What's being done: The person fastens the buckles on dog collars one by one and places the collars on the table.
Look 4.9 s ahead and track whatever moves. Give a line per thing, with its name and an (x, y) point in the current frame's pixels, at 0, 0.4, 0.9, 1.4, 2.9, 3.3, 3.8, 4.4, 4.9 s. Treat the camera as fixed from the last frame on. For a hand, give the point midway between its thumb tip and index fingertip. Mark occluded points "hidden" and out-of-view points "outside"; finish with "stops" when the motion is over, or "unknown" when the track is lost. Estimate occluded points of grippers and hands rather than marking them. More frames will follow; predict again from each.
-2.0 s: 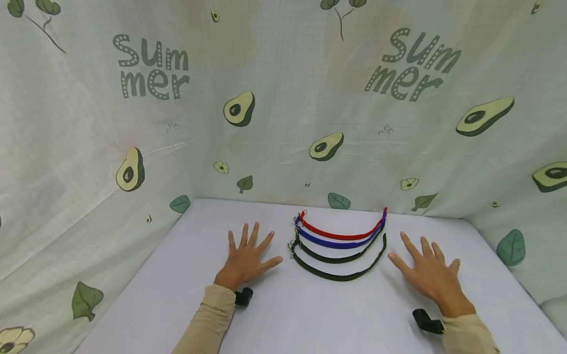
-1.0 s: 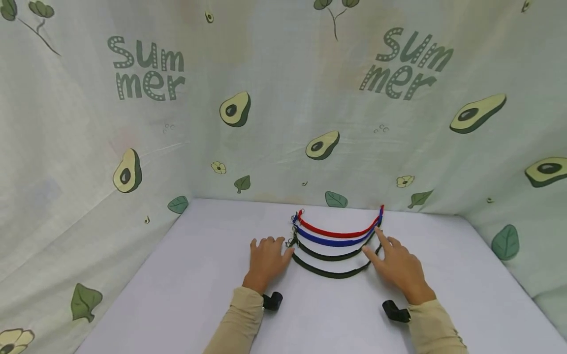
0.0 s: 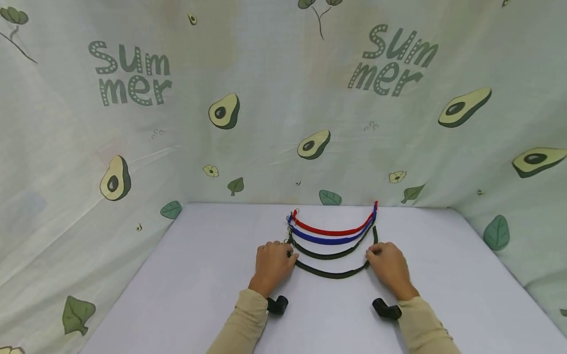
dark green dog collar: (333, 275) (333, 278) (336, 280) (338, 284) (324, 297) (323, 304) stops
left hand: (296, 257) (294, 259) (291, 248) (297, 238) (299, 234) (304, 239) (310, 242) stops
right hand: (374, 256) (380, 252) (385, 242) (378, 235) (347, 248) (335, 254) (332, 256) stops

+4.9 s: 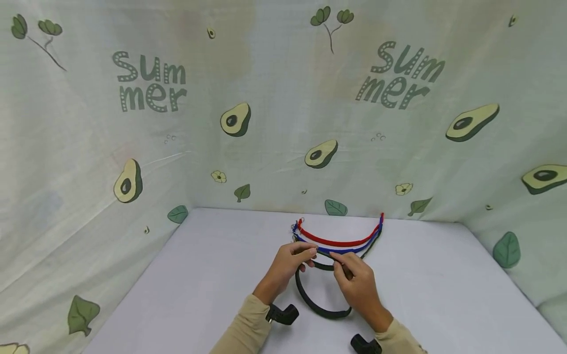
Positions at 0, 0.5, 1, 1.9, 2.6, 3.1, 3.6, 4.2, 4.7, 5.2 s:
dark green dog collar: (326, 314) (327, 313) (327, 321) (325, 313) (327, 304) (327, 303) (326, 301) (323, 291) stops
left hand: (318, 252) (323, 253) (324, 250) (325, 246) (317, 238) (333, 254) (332, 254) (326, 250) (329, 252) (332, 252)
right hand: (335, 263) (332, 261) (330, 258) (332, 262) (339, 262) (344, 257) (344, 254) (347, 244) (346, 250) (345, 251)

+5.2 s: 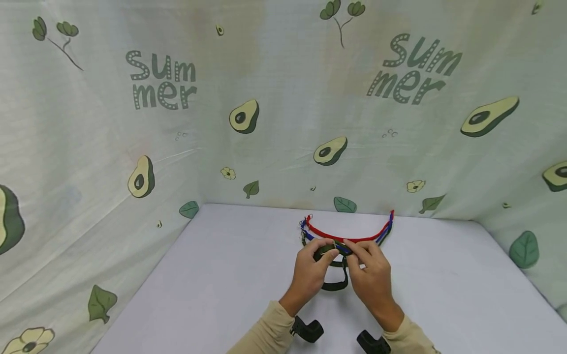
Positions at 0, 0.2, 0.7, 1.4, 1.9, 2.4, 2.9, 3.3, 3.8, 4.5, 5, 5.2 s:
dark green dog collar: (334, 286) (336, 287) (332, 286) (331, 301) (331, 302) (337, 298) (336, 291) (335, 289) (337, 293) (340, 302) stops
left hand: (341, 250) (342, 251) (340, 250) (333, 246) (340, 250) (336, 246) (328, 240) (323, 236) (333, 244) (342, 254) stops
right hand: (355, 249) (354, 250) (351, 250) (348, 248) (340, 256) (342, 254) (342, 253) (343, 253) (345, 254) (351, 250) stops

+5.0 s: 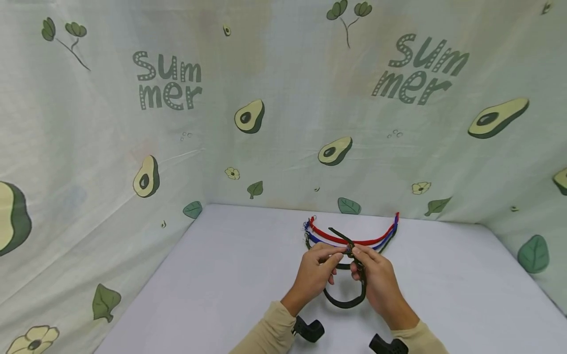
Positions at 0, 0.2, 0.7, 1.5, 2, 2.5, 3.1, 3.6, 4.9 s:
dark green dog collar: (345, 305) (345, 304) (345, 303) (344, 302) (345, 303) (342, 301) (343, 293) (341, 292) (337, 297)

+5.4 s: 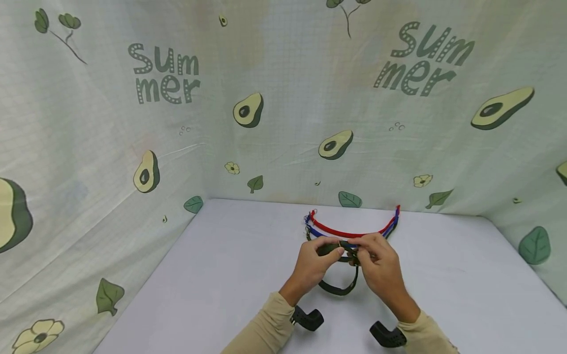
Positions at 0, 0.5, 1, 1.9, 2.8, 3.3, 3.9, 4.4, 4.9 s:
dark green dog collar: (338, 291) (337, 292) (337, 292) (342, 296) (325, 294) (316, 293) (301, 290) (283, 282) (277, 283)
left hand: (345, 249) (347, 249) (342, 244) (341, 247) (320, 244) (305, 247) (288, 250) (270, 251) (263, 254)
right hand: (359, 248) (357, 251) (355, 247) (353, 249) (340, 258) (334, 268) (319, 266) (300, 262) (293, 265)

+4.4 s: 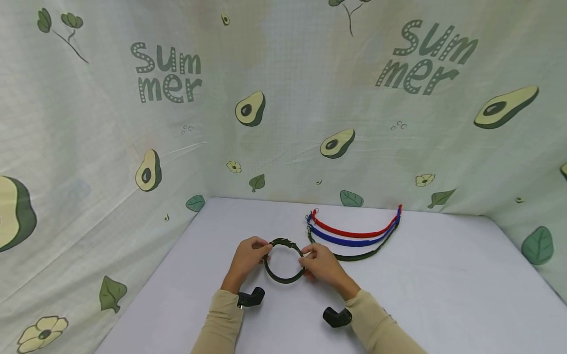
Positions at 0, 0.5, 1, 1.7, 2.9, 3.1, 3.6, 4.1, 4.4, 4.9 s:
left hand: (271, 249) (264, 253) (263, 255) (259, 245) (313, 243) (317, 244) (324, 246) (328, 252) (326, 253) (325, 248)
right hand: (301, 261) (294, 264) (295, 265) (309, 257) (384, 242) (386, 242) (389, 242) (391, 246) stops

